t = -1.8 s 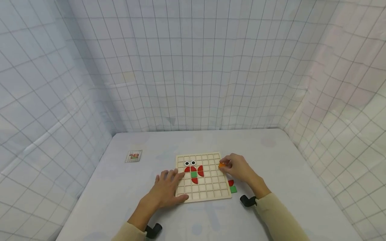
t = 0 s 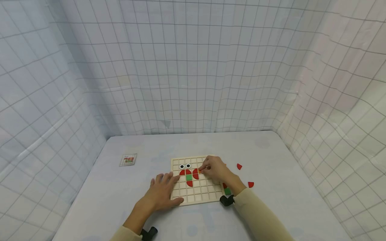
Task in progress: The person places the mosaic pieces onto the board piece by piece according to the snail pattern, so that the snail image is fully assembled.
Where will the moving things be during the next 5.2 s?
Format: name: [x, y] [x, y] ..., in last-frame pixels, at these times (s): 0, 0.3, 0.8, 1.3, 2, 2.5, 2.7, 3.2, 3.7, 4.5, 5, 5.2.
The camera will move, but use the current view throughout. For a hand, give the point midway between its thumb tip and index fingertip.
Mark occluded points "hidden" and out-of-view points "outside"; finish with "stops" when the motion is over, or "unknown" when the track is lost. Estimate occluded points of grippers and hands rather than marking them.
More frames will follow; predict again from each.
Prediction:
orange square tile: [223, 165] [223, 165] [223, 165] [223, 165] [223, 165] [223, 166] [223, 166] [223, 166] [221, 166] [214, 172] [207, 177] [206, 177]
right hand: [195, 171] [194, 171] [195, 171] [205, 167] [215, 166] [217, 166] [216, 166] [216, 167] [214, 167] [206, 173] [201, 177] [200, 178]

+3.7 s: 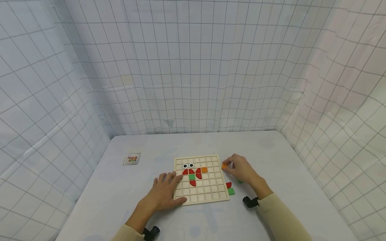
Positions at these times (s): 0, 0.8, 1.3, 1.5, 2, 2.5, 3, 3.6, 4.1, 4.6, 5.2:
orange square tile: [224, 166] [217, 172] [210, 177] [209, 177] [207, 176] stops
right hand: [217, 167] [209, 173] [204, 177] [203, 178] [201, 177] [198, 177] [201, 177] [218, 170] [230, 166] stops

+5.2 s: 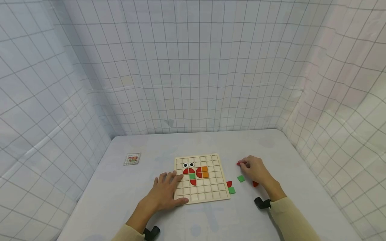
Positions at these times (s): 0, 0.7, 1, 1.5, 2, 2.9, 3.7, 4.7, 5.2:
red quarter-circle tile: [239, 164] [235, 164] [229, 163] [216, 167] [211, 167] stops
right hand: [233, 165] [227, 164] [220, 164] [208, 167] [204, 166] [204, 168] [206, 171] [214, 173] [222, 181]

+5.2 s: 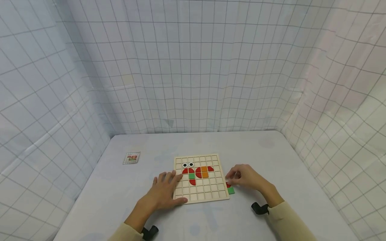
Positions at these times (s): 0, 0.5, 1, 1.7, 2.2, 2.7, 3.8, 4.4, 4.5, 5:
red quarter-circle tile: [229, 185] [228, 180] [229, 180] [226, 176] [221, 174] [215, 175] [212, 174] stops
right hand: [221, 181] [221, 179] [221, 181] [219, 177] [214, 176] [208, 175] [207, 176] [205, 175] [206, 175] [209, 175]

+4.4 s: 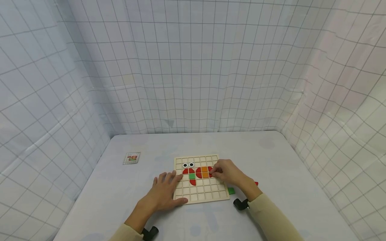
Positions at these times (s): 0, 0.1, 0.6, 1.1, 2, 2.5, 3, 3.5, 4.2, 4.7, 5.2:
green square tile: [231, 191] [231, 191] [231, 191] [231, 191] [231, 190] [231, 190] [231, 188] [227, 184] [211, 183] [205, 184] [202, 183]
right hand: [206, 175] [206, 175] [209, 175] [219, 181] [223, 190] [224, 191] [224, 190] [219, 185] [203, 185] [198, 185] [196, 185]

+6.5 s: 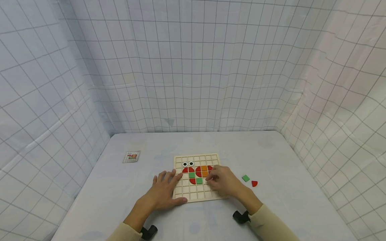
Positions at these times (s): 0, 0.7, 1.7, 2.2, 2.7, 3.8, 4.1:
green square tile: [245, 178] hidden [246, 178] [246, 179] [244, 179] [228, 180] [220, 181]
right hand: [201, 182] [225, 178] [239, 180] [238, 180] [237, 180] [221, 181] [213, 183]

